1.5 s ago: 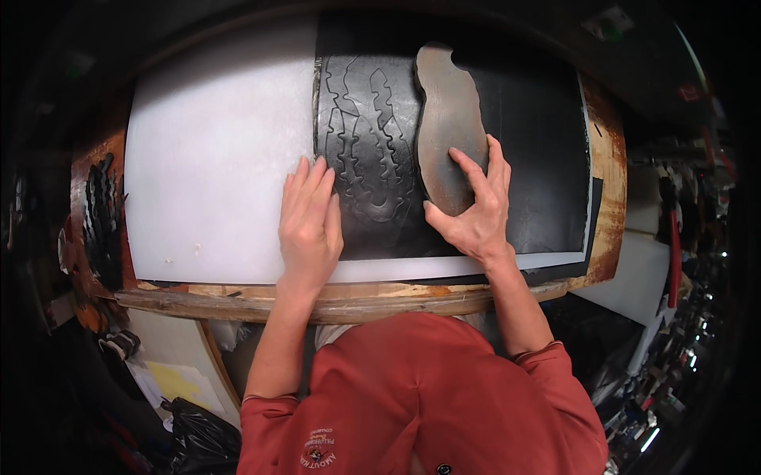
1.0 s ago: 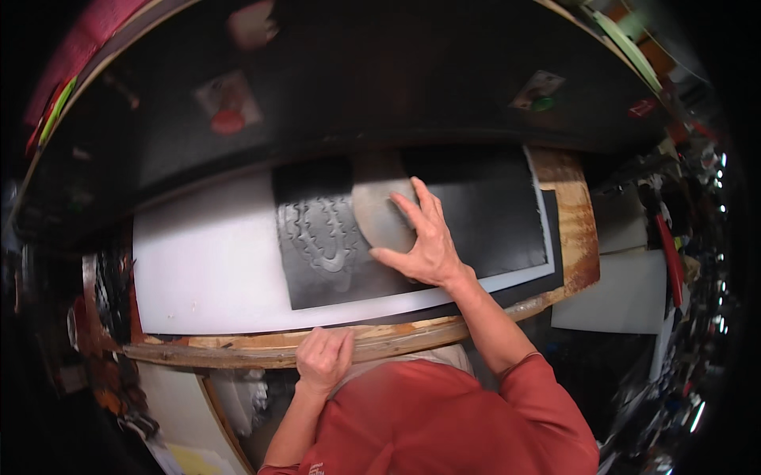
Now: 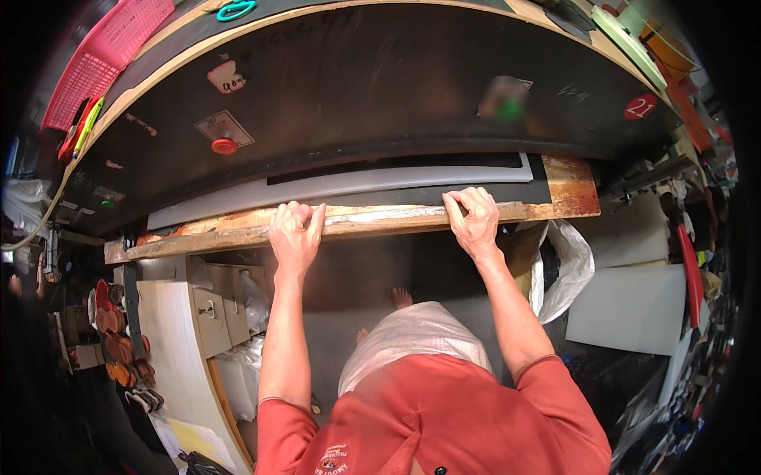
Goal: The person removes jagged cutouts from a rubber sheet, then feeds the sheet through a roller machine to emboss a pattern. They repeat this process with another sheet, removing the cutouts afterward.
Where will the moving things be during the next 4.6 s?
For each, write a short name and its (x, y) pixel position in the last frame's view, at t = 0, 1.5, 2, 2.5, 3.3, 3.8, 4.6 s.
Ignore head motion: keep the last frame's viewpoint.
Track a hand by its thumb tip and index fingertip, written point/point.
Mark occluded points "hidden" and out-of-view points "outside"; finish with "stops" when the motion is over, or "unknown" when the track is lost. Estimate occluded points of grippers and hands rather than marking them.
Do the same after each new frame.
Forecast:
sole-shaped metal cutting die: hidden (436, 225) (436, 226) (433, 266) (430, 264) (428, 263) (469, 229)
black rubber sheet: (398, 163) (393, 251) (395, 256) (392, 284) (404, 287) (401, 281) (383, 252)
white plastic cutting board: (339, 185) (331, 265) (337, 267) (331, 307) (353, 322) (354, 307) (342, 262)
wooden sliding press table: (354, 222) (346, 368) (355, 367) (358, 360) (380, 359) (378, 362) (357, 369)
narrow toothed black rubber cutout: (344, 181) (344, 181) (320, 258) hidden hidden hidden (309, 266)
left hand: (321, 207)/(310, 220) (358, 296)/(352, 273) (359, 358)/(361, 359) (348, 346)/(344, 351) (384, 343)/(374, 346) (381, 356)/(373, 361) (393, 302)/(384, 269)
right hand: (448, 198)/(451, 198) (433, 285)/(446, 245) (430, 281)/(445, 242) (498, 239)/(510, 236) (454, 319)/(463, 321) (457, 329)/(462, 331) (471, 275)/(480, 233)

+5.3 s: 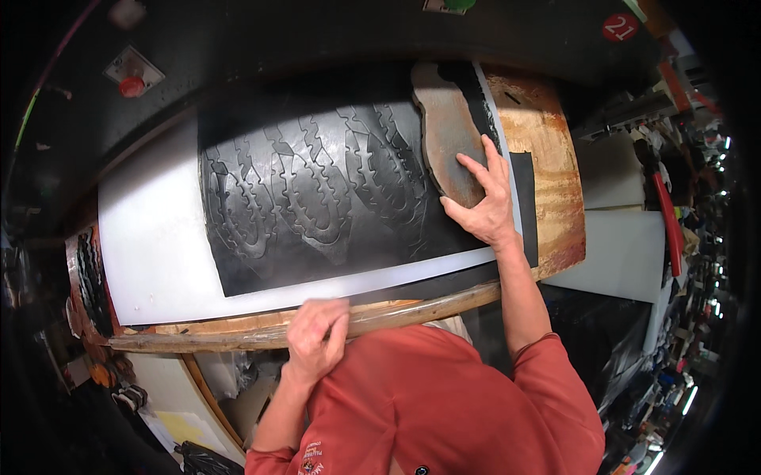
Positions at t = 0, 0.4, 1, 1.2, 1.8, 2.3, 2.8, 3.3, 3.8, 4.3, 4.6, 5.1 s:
sole-shaped metal cutting die: (449, 133) (454, 167) (457, 194) (457, 204) (460, 233) (468, 271) (483, 296) (564, 285) (555, 316) stops
black rubber sheet: (347, 178) (352, 192) (354, 198) (349, 194) (350, 201) (361, 290) (371, 292) (371, 292) (373, 307) (368, 315) (372, 320) (363, 347)
white plastic cutting board: (297, 196) (295, 225) (302, 236) (296, 233) (290, 241) (297, 300) stops
wooden sliding press table: (333, 323) (329, 315) (338, 294) (331, 294) (315, 320) (336, 406) (316, 429) stops
wide jagged black rubber cutout: (246, 220) (250, 236) hidden hidden hidden (292, 338) (294, 346) (294, 346) (294, 346) (315, 330) stops
narrow toothed black rubber cutout: (257, 199) hidden hidden hidden hidden (293, 336) (302, 348) (302, 348) (302, 348) hidden hidden hidden
left hand: (344, 308)/(345, 304) (341, 296)/(337, 303) (329, 271)/(320, 288) (332, 268)/(319, 284) (349, 301)/(338, 311) (386, 391)/(377, 400) (368, 418)/(362, 423) (274, 391)/(257, 379) (277, 394)/(274, 376) (289, 398)/(286, 378) (314, 393)/(296, 371) (319, 370)/(299, 355)
right hand: (450, 201)/(461, 158) (479, 152)/(485, 144) (447, 241)/(456, 248) (446, 233)/(454, 242) (454, 265)/(462, 270) (467, 308)/(500, 265) (485, 325)/(502, 275) (554, 299)/(570, 274) (362, 398)/(361, 387) (316, 357)/(316, 352) (317, 360)/(316, 354) (322, 355)/(318, 352)

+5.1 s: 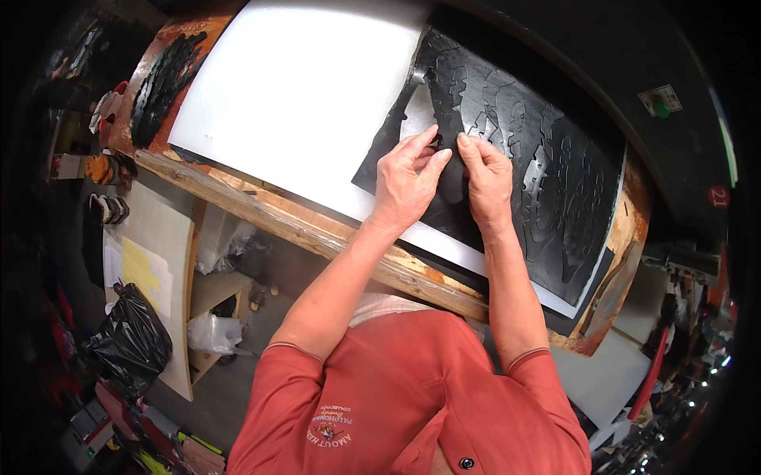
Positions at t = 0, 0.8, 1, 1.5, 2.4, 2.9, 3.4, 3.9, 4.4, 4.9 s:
black rubber sheet: (511, 154) (506, 151) (503, 148) (503, 148) (503, 148) (503, 148) (501, 144) (510, 140) (516, 124) (511, 137)
wide jagged black rubber cutout: (451, 128) (452, 128) (454, 127) (463, 120) (491, 117) (532, 129) (534, 122) (446, 136) (442, 113) (444, 86)
narrow toothed black rubber cutout: hidden hidden (442, 124) (444, 123) (431, 115) (403, 111) (404, 108) (446, 135) stops
left hand: (443, 153)/(435, 126) (446, 151)/(439, 142) (442, 147)/(437, 139) (444, 145)/(443, 136) (432, 141)/(438, 151) (411, 141)/(419, 154) (408, 133)/(410, 127) (440, 44)/(431, 47) (439, 54)/(438, 48) (444, 47)/(443, 38)
right hand: (463, 138)/(451, 142) (463, 139)/(451, 148) (484, 135)/(469, 142) (483, 129)/(483, 126) (501, 132)/(488, 141) (572, 137)/(561, 142) (560, 143)/(554, 158) (454, 157)/(461, 152) (462, 114)/(463, 97) (469, 85)/(475, 61)

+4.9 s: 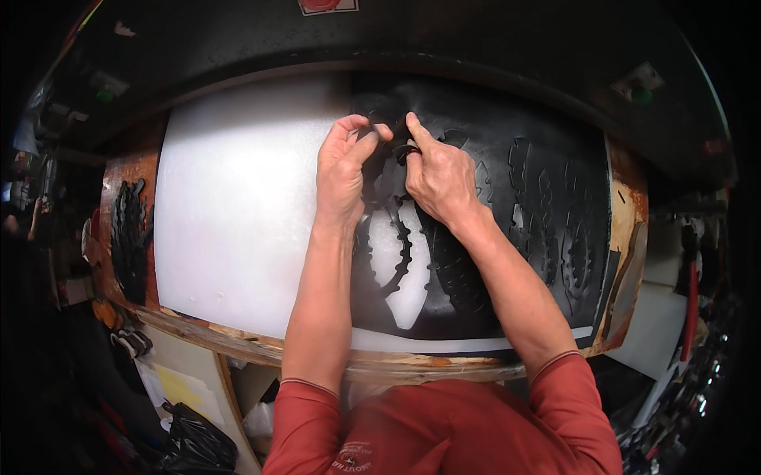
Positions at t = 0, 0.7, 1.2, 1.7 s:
black rubber sheet: (478, 204) (485, 208) (481, 219) (481, 219)
wide jagged black rubber cutout: (390, 160) (388, 159) (389, 170) (559, 144)
left hand: (370, 131)/(365, 117) (352, 138)/(378, 152) (308, 187)/(327, 168) (405, 173)/(380, 153)
right hand: (415, 156)/(412, 120) (409, 149)/(393, 113) (426, 129)/(412, 111) (587, 148)/(577, 132)

